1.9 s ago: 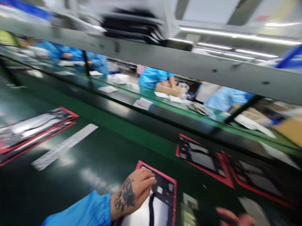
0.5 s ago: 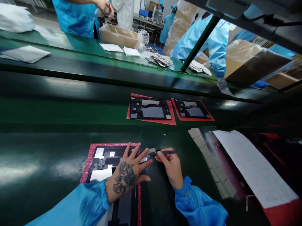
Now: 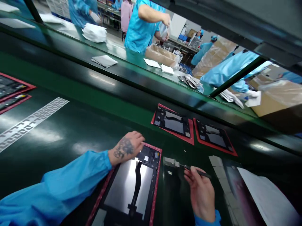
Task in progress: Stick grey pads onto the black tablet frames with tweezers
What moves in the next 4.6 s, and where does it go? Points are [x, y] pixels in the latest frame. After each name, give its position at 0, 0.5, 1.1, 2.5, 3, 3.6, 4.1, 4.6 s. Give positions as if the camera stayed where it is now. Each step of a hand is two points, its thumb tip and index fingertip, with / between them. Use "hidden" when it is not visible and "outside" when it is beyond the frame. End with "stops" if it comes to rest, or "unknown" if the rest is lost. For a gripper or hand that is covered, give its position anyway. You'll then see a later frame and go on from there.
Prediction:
black tweezers: [195, 171] [162, 164] [160, 163] [190, 165] [189, 165] [202, 169] [152, 153] [151, 153]
small grey pad: [177, 164] [147, 158] [143, 160] hidden hidden hidden hidden hidden
small grey pad: hidden hidden hidden [171, 161] [171, 161] [182, 157] [136, 151] [135, 151]
left hand: [145, 145]/[146, 145] [140, 171]/[144, 149] [136, 165]/[141, 153] [173, 188]/[173, 166] [172, 187]/[173, 166] [174, 188]/[178, 165] [124, 155]/[131, 149] [126, 156]/[132, 150]
right hand: [191, 167]/[192, 167] [155, 158]/[159, 161] [154, 158]/[158, 162] [184, 161]/[188, 163] [184, 162]/[187, 163] [194, 162]/[197, 165] [145, 149]/[149, 153] [144, 149]/[148, 152]

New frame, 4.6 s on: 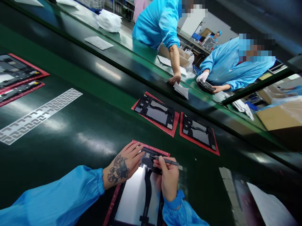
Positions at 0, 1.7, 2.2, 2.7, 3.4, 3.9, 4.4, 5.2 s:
black tweezers: [167, 161] hidden hidden hidden outside outside outside [206, 176]
black tablet frame on red bubble wrap: [139, 191] [126, 177] [106, 117] [131, 90] [125, 88] stops
black tablet frame on red bubble wrap: [156, 113] [156, 113] [161, 111] [168, 109] [151, 175] [144, 194] [148, 181] [148, 181]
left hand: [139, 159]/[145, 153] [123, 158]/[120, 145] [105, 98]/[102, 95] [133, 74]/[131, 75] [151, 187]/[147, 170] [146, 208]/[140, 183] [122, 190]/[123, 178] [180, 191]/[184, 175]
right hand: [161, 156]/[162, 158] [164, 117]/[166, 122] unknown

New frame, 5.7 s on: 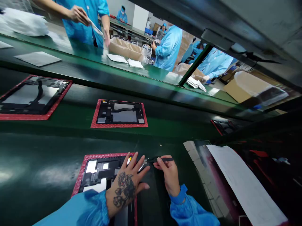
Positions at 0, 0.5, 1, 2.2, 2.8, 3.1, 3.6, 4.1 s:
black tweezers: [161, 159] [149, 170] [135, 170] [160, 162] [157, 159] [161, 159] [122, 164] [119, 165]
small grey pad: [145, 162] [131, 169] [119, 172] hidden hidden hidden hidden hidden
small grey pad: hidden [142, 162] [142, 162] [142, 162] [142, 162] [152, 156] [107, 165] [107, 166]
left hand: [145, 185]/[149, 168] [127, 214]/[129, 202] [104, 190]/[112, 187] [133, 192]/[137, 175] [145, 189]/[144, 167] [144, 188]/[144, 167] [86, 174]/[98, 166] [89, 174]/[100, 166]
right hand: [159, 157]/[161, 158] [145, 166]/[148, 167] [129, 168]/[134, 169] [158, 160]/[162, 160] [154, 157]/[157, 159] [161, 157]/[163, 158] [114, 161]/[122, 164] [113, 162]/[121, 165]

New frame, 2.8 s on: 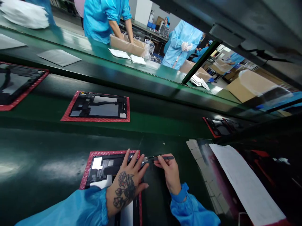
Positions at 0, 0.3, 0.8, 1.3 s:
black tweezers: [161, 158] [166, 157] [128, 162] [125, 163]
small grey pad: [146, 159] [156, 154] [112, 162] [112, 163]
left hand: [149, 186]/[148, 165] [149, 185]/[148, 164] [92, 171]/[104, 163] [94, 171]/[105, 163]
right hand: [159, 156]/[161, 157] [166, 155]/[167, 157] [120, 159]/[127, 162] [119, 160]/[126, 163]

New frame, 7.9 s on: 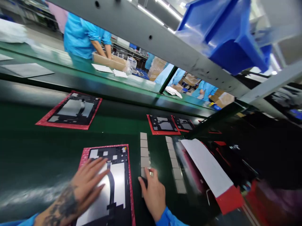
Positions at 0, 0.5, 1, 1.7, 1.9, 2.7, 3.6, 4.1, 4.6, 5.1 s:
black tweezers: hidden [170, 183] [169, 183] [165, 181] [164, 180] [129, 152] [127, 151] [129, 150] [166, 177] [165, 180]
small grey pad: hidden hidden hidden [149, 183] [149, 183] [114, 158] [114, 158] [113, 158] hidden hidden
left hand: [102, 190]/[113, 177] outside/[149, 193] [149, 221]/[153, 192] [147, 220]/[151, 191] [146, 221]/[150, 191] [105, 176]/[111, 173] [105, 176]/[112, 171] [111, 174]/[116, 168] [122, 177]/[129, 165] [143, 214]/[151, 191]
right hand: [143, 179]/[143, 170] [172, 173]/[161, 180] [164, 182]/[163, 181] [159, 179]/[160, 181] [160, 178]/[161, 180] [123, 150]/[129, 151] [121, 149]/[127, 151] [125, 147]/[129, 150] [163, 173]/[164, 175] [160, 179]/[161, 179]

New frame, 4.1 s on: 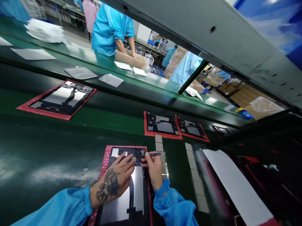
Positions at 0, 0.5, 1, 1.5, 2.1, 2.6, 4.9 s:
black tweezers: [150, 154] [190, 193] [188, 195] [192, 191] [143, 151] [140, 151] hidden
black tablet frame on red bubble wrap: [124, 187] [124, 187] [124, 187] [124, 187] [124, 187] [124, 187] [100, 166]
small grey pad: hidden hidden [168, 193] [175, 187] [127, 155] [124, 153] hidden
left hand: [131, 176]/[136, 170] [142, 182]/[150, 170] outside/[172, 203] outside/[171, 204] [116, 162]/[124, 156] [117, 163]/[123, 157] [82, 157]/[85, 151]
right hand: [147, 151]/[149, 154] [188, 188]/[187, 189] [183, 193]/[182, 192] [190, 188]/[189, 188] [139, 149]/[142, 150] [134, 148]/[139, 151] [149, 109]/[150, 110]

